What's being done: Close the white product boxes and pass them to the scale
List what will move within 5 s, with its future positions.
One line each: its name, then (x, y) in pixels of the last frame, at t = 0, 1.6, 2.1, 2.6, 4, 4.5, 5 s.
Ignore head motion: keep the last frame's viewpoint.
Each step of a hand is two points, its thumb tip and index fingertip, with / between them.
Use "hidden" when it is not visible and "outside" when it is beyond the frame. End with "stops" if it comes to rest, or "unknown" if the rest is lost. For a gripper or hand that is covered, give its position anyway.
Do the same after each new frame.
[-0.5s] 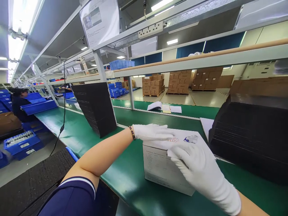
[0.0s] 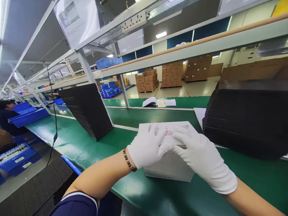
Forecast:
white product box: (168, 154) (228, 172) outside hidden hidden hidden hidden
black foam sheet: hidden hidden hidden (260, 86) (185, 158) stops
left hand: (171, 143)/(166, 132) (169, 148)/(176, 151) (187, 172)/(187, 165) (179, 158)/(185, 159) unknown

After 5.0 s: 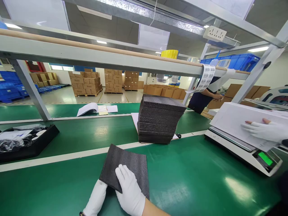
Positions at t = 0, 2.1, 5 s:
white product box: hidden (4, 130) (55, 199)
black foam sheet: (126, 170) (133, 168) (151, 175)
black foam tray with parts: (25, 142) (25, 142) (121, 202)
left hand: (110, 173)/(114, 170) (91, 161)/(90, 154) (80, 196)/(84, 184)
right hand: (118, 189)/(115, 169) (124, 179)/(116, 170) outside

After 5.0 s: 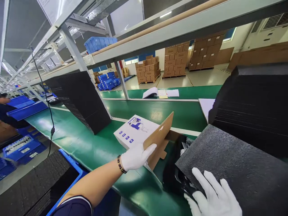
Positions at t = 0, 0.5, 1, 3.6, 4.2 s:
white product box: (142, 139) (146, 155) (145, 159) (175, 166) (169, 164)
black foam sheet: (234, 171) (256, 206) (246, 197) hidden hidden
black foam tray with parts: (182, 171) (198, 206) (199, 212) hidden hidden
left hand: (155, 144)/(155, 141) (174, 168)/(173, 173) (179, 171)/(178, 159) (155, 120)/(159, 110) (153, 119)/(149, 112)
right hand: (188, 189)/(192, 200) (223, 214)/(205, 185) (211, 190)/(190, 176) (204, 121)/(197, 108) (209, 122)/(205, 112)

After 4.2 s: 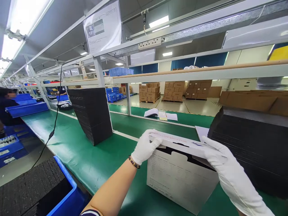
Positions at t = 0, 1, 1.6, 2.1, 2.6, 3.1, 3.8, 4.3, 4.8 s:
white product box: (179, 173) (174, 155) (168, 155) (146, 147) (227, 193) outside hidden hidden hidden
black foam sheet: hidden hidden hidden hidden hidden hidden (249, 115) (200, 188) (199, 186)
left hand: (161, 138)/(157, 132) (159, 142)/(158, 132) (157, 141)/(162, 140) (119, 138)/(122, 136) (166, 168)/(171, 169) (179, 178)/(182, 178) (179, 177)/(182, 177) (173, 169)/(180, 173) (168, 165)/(171, 166)
right hand: (205, 147)/(201, 139) (182, 164)/(177, 153) (179, 158)/(175, 146) unknown

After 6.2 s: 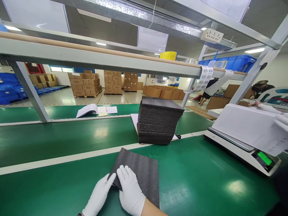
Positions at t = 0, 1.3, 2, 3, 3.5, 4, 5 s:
black foam sheet: (137, 175) (138, 174) (139, 172) stops
left hand: (116, 175)/(121, 177) (117, 173)/(118, 181) (115, 170)/(116, 178) (107, 192)/(109, 184) (108, 192)/(110, 185) stops
right hand: (116, 190)/(117, 169) (123, 185)/(117, 167) (117, 179)/(116, 167) (116, 184)/(119, 173) (117, 183)/(120, 172) stops

